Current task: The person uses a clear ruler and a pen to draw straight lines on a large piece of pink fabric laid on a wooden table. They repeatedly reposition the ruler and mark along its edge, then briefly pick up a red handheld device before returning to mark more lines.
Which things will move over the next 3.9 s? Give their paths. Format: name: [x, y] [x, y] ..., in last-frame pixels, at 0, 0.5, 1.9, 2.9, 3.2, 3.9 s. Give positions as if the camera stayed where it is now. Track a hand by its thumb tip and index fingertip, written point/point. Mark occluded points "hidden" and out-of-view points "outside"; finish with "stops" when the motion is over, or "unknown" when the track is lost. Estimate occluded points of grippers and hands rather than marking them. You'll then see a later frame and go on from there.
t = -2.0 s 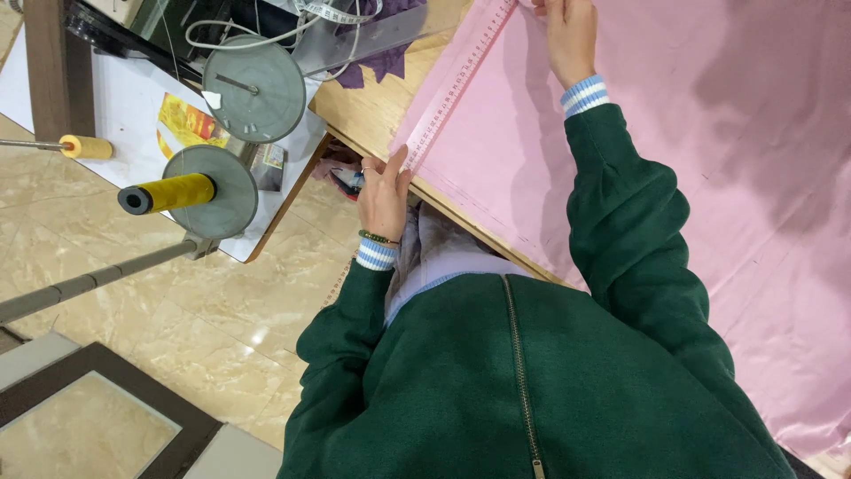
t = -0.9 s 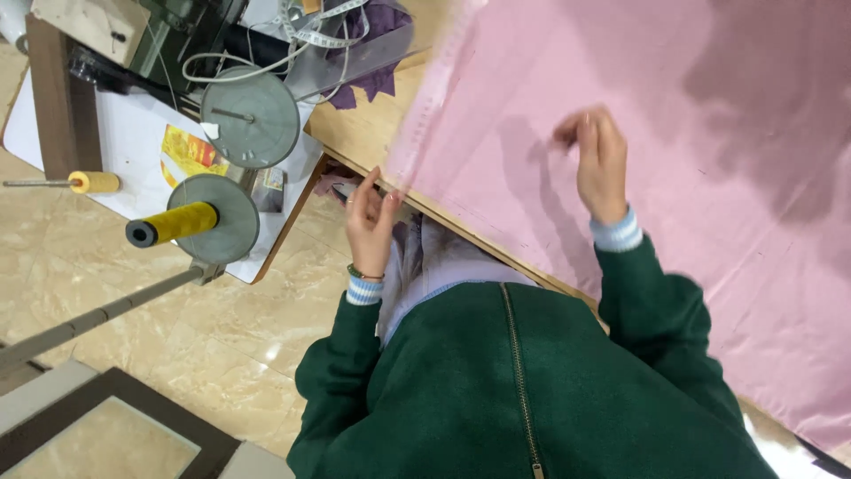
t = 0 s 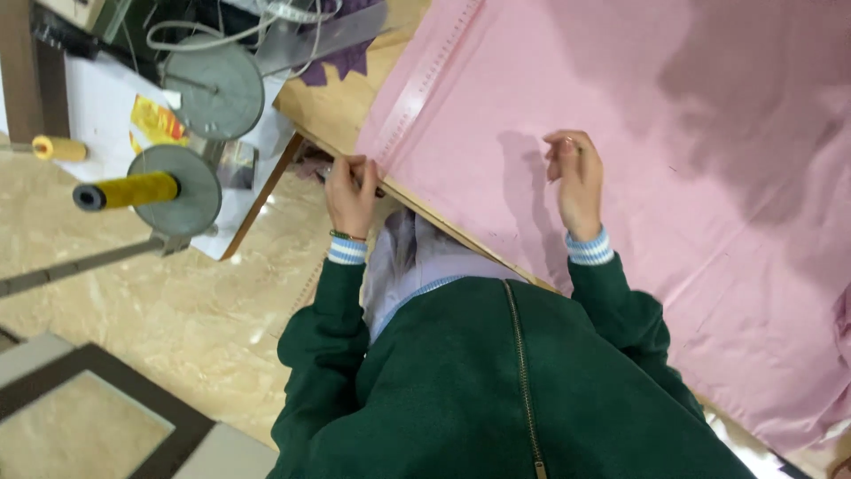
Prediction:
clear ruler with red markings: [384, 149] [362, 161] [367, 153] [381, 131] [383, 132] [378, 137]
thin black pen: [564, 146] [477, 96] [473, 78] outside outside [545, 19]
left hand: [371, 163]/[364, 162] [353, 162]/[347, 166] [437, 49]/[449, 18] [451, 30]/outside [454, 32]/[467, 0] [457, 54]/[451, 7]
right hand: [570, 138]/[550, 140] [446, 99]/[438, 72] [438, 85]/[450, 91] outside outside [530, 7]/[523, 14]

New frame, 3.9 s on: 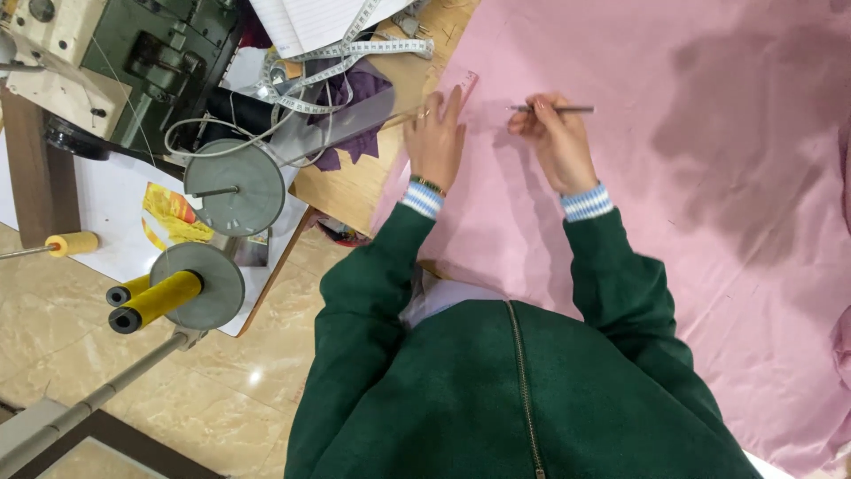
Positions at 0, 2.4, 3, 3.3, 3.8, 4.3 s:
clear ruler with red markings: [391, 208] [347, 236] [331, 261] stops
thin black pen: [552, 109] hidden outside outside outside outside
left hand: [462, 127]/[455, 88] [366, 181]/[354, 152] stops
right hand: [538, 100]/[530, 104] outside outside outside outside outside

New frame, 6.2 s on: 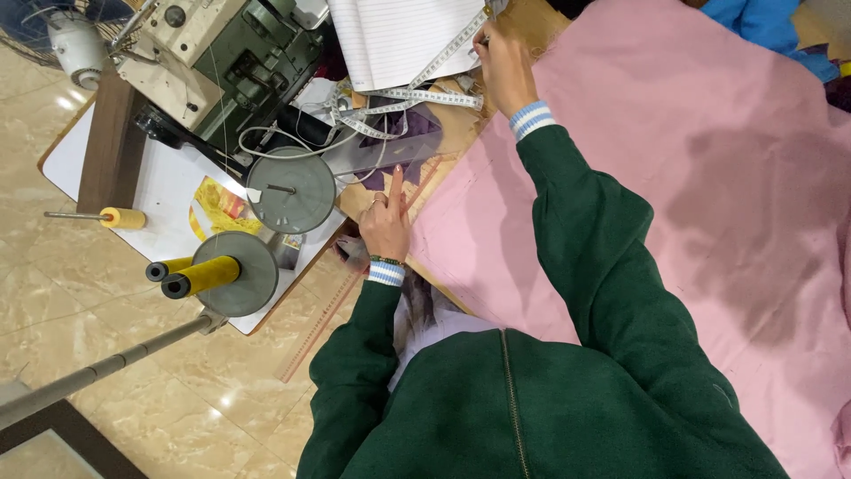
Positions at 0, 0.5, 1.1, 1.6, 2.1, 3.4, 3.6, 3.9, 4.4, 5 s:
clear ruler with red markings: [358, 267] [358, 268] [359, 275] [370, 290] [387, 457] [464, 409] outside outside outside outside
thin black pen: [483, 43] [502, 47] [522, 126] [518, 196] [439, 269] hidden hidden hidden hidden hidden
left hand: [400, 196]/[396, 170] [399, 195]/[395, 170] [399, 196]/[396, 172] [404, 240]/[400, 216] [420, 365]/[413, 337] [470, 442]/[486, 419] outside outside outside outside
right hand: [481, 46]/[479, 50] [507, 47]/[501, 48] [531, 130]/[520, 118] [524, 186]/[506, 197] [446, 265]/[439, 267] [495, 404]/[494, 388] outside/[547, 468] outside outside outside

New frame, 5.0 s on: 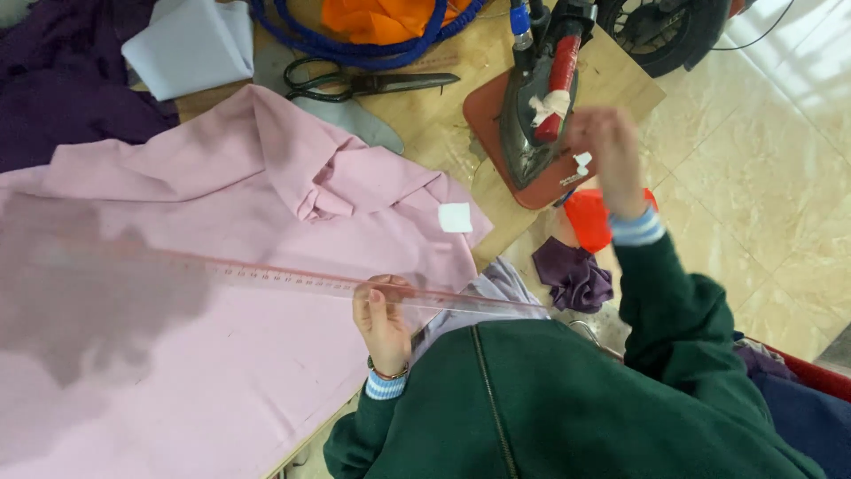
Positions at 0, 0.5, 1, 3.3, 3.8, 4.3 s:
clear ruler with red markings: [326, 282] [483, 199] [487, 162] hidden hidden [374, 236]
steam iron with red handle: [543, 104] [546, 101] [564, 97] [580, 64] stops
left hand: [374, 290]/[383, 289] [472, 193]/[479, 192] [493, 161]/[509, 162] unknown
right hand: [595, 117]/[572, 118] [563, 67]/[550, 64] [583, 53]/[563, 64] unknown

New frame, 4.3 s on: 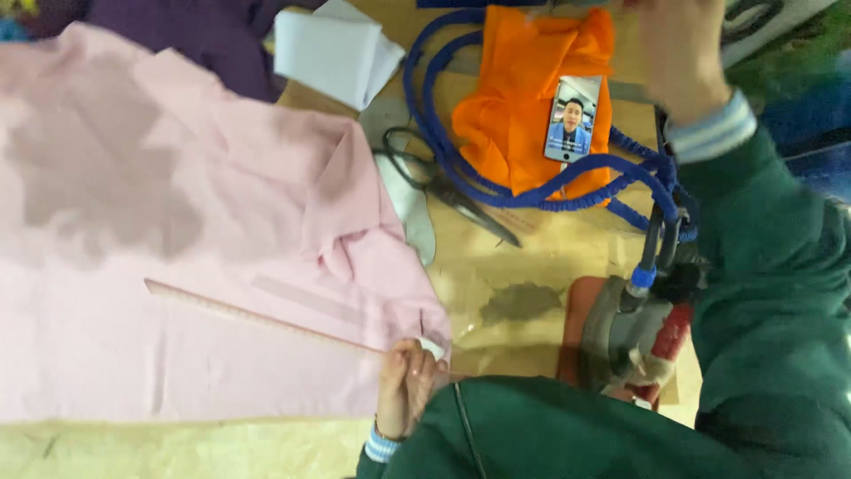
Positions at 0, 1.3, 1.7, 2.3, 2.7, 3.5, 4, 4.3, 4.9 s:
clear ruler with red markings: [339, 341] outside outside outside outside outside outside outside outside
thin black pen: hidden [76, 477] outside outside stops
left hand: [400, 356]/[414, 348] outside outside outside outside outside outside outside outside
right hand: [634, 2]/outside outside outside outside outside outside outside outside outside

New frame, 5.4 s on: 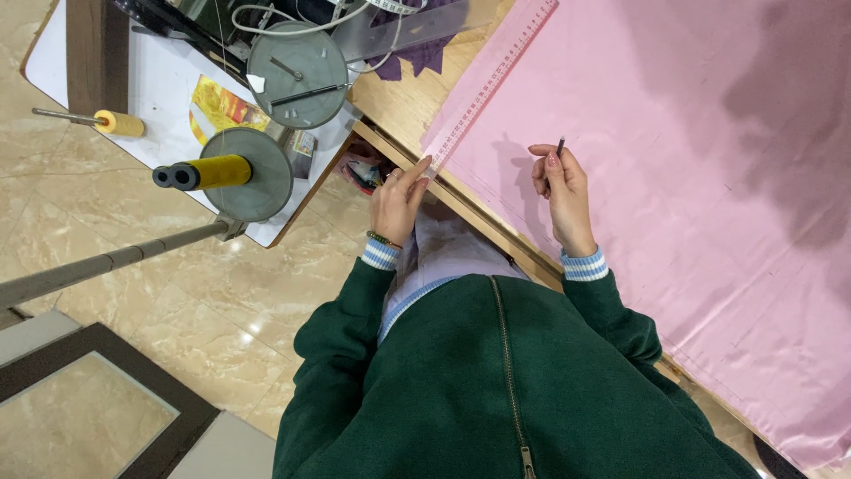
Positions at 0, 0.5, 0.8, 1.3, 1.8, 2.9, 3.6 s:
clear ruler with red markings: [429, 160] [429, 160] [428, 158] [431, 156] [428, 157] [344, 112] [494, 89]
thin black pen: [556, 157] [568, 139] [587, 84] outside outside hidden [632, 273]
left hand: [424, 181]/[429, 160] [421, 180]/[428, 159] [420, 179]/[425, 157] [420, 180]/[424, 156] [420, 180]/[422, 157] [382, 136]/[408, 128] [557, 179]/[568, 178]
right hand: [553, 153]/[533, 150] [569, 125]/[548, 125] [584, 74]/[568, 72] outside outside [507, 226]/[508, 195] [608, 256]/[615, 259]

